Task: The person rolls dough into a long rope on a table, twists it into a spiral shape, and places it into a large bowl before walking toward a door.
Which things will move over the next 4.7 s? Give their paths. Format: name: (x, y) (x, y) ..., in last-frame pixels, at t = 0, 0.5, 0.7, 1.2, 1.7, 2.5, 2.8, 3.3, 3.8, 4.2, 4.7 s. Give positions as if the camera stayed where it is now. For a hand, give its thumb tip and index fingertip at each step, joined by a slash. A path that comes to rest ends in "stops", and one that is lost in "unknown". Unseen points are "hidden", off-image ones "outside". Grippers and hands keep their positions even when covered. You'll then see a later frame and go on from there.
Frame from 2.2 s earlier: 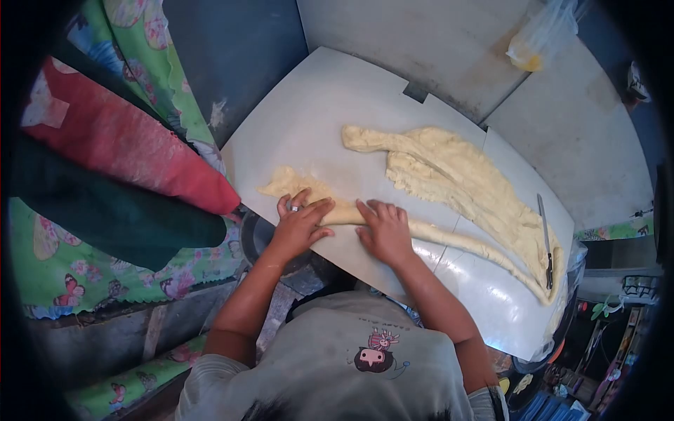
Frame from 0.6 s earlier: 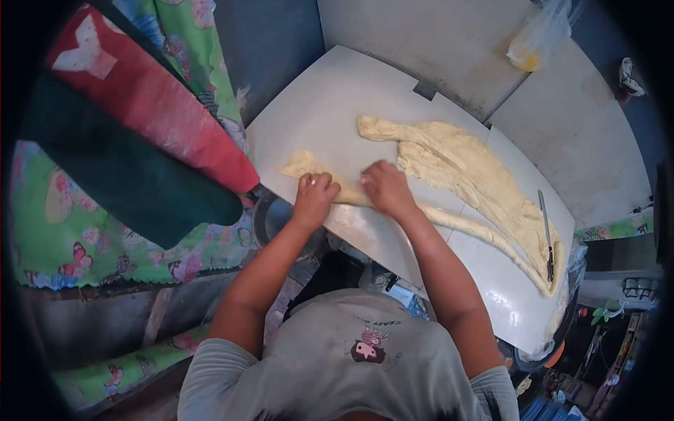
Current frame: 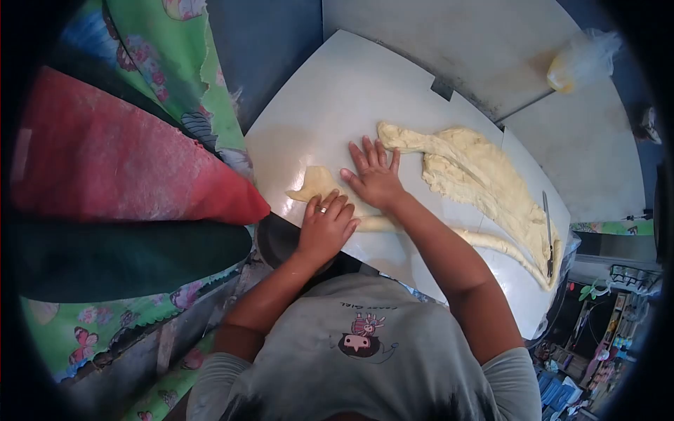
long yellow dough rope: (381, 224) (372, 222) (369, 222) (442, 235) (449, 226) (441, 211) (440, 205) (420, 204) (419, 204) (444, 208) (430, 214)
left hand: (354, 221)/(352, 206) (354, 225)/(347, 206) (355, 225)/(348, 207) (350, 233)/(359, 219) (355, 235)/(351, 221) (335, 223)/(328, 206) (318, 177)/(312, 164) (335, 207)/(326, 189) (322, 183)/(320, 167) (339, 171)/(321, 144) (346, 224)/(353, 193)

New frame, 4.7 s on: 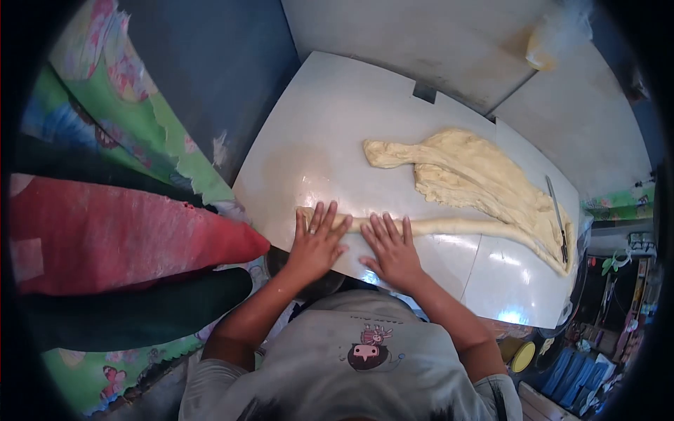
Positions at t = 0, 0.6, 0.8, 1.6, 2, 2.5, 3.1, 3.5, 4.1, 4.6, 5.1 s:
long yellow dough rope: (427, 226) (419, 246) (442, 262) (517, 292) (534, 290) (532, 280) (460, 232) (464, 256) (534, 276) (525, 300) (520, 299)
left hand: (346, 248)/(347, 218) (336, 250)/(308, 213) (375, 227)/(377, 216) (432, 271)/(430, 260) (451, 282)/(449, 268) (463, 273)/(457, 263) (390, 211)/(379, 179) (383, 250)/(381, 211) (465, 270)/(460, 256) (513, 306)/(517, 281) (497, 293)/(502, 271)
right hand: (362, 256)/(362, 223) (339, 246)/(338, 221) (371, 245)/(374, 229) (442, 282)/(441, 276) (458, 296)/(459, 285) (462, 309)/(481, 276) (449, 211)/(462, 181) (449, 284)/(461, 249) (541, 280)/(545, 277) (511, 313)/(517, 287) (503, 323)/(507, 298)

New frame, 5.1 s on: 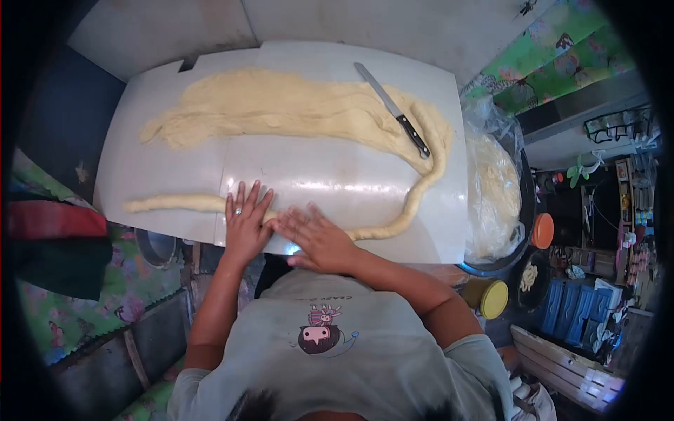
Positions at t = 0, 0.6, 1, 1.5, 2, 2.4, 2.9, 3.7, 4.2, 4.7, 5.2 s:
long yellow dough rope: (271, 218) (269, 221) (278, 223) (267, 222) (239, 218) stops
long yellow dough rope: hidden hidden hidden hidden (469, 208) (530, 250) (515, 204) (354, 186) (349, 171) (370, 201) (415, 231)
left hand: (275, 219)/(268, 190) (347, 245)/(354, 218) (342, 248)/(347, 234) (347, 242)/(349, 229) (343, 236)/(344, 221) (455, 206)/(458, 162) (438, 141)/(433, 122) (246, 181)/(252, 157) unknown
right hand: (290, 260)/(279, 223) (354, 239)/(355, 219) (350, 252)/(354, 238) (356, 240)/(353, 232) (482, 214)/(449, 193) (606, 229)/(606, 205) (614, 258)/(619, 245) (386, 216)/(385, 185) (384, 181)/(395, 150) (441, 197)/(452, 176) (417, 248)/(424, 207)

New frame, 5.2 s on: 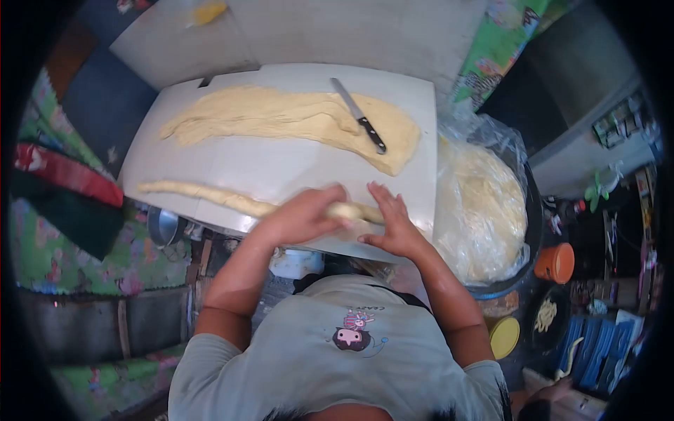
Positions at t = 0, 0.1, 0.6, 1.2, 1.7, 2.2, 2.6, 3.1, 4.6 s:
long yellow dough rope: (219, 196) (219, 196) (219, 196) (184, 188) (271, 246) (504, 310) (519, 326) (617, 338) hidden
long yellow dough rope: (348, 212) (361, 238) (202, 169) (202, 178) (284, 235) (524, 299) (527, 296) (625, 341) hidden
left hand: (348, 224)/(341, 206) (365, 253)/(360, 232) (156, 173)/(152, 155) (169, 192)/(170, 177) (231, 225)/(231, 202) (501, 322)/(509, 303) (509, 345)/(531, 320) (585, 349)/(606, 332) (241, 188)/(233, 165)
right hand: (363, 238)/(369, 194) (366, 248)/(358, 223) (259, 192)/(252, 168) (238, 217)/(241, 194) (365, 295)/(355, 271) (522, 326)/(525, 293) (510, 311)/(527, 306) (611, 334)/(620, 346) (338, 120)/(352, 109)

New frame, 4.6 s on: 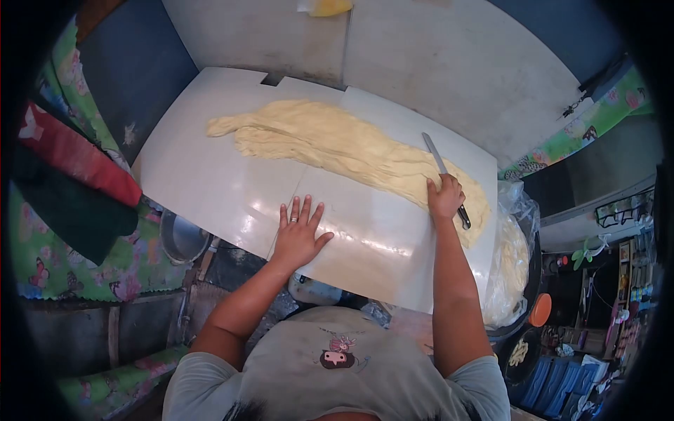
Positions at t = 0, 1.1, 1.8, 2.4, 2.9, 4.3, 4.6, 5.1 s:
left hand: (331, 235)/(320, 205) (360, 261)/(355, 233) (474, 308)/(480, 284) (509, 353)/(519, 343) (537, 363)/(541, 356) (551, 397)/(548, 398) outside outside
right hand: (429, 182)/(442, 175) (430, 299)/(439, 276) (490, 362)/(494, 352) (510, 366)/(515, 355) (535, 382)/(537, 377) (511, 417)/(504, 418) outside outside

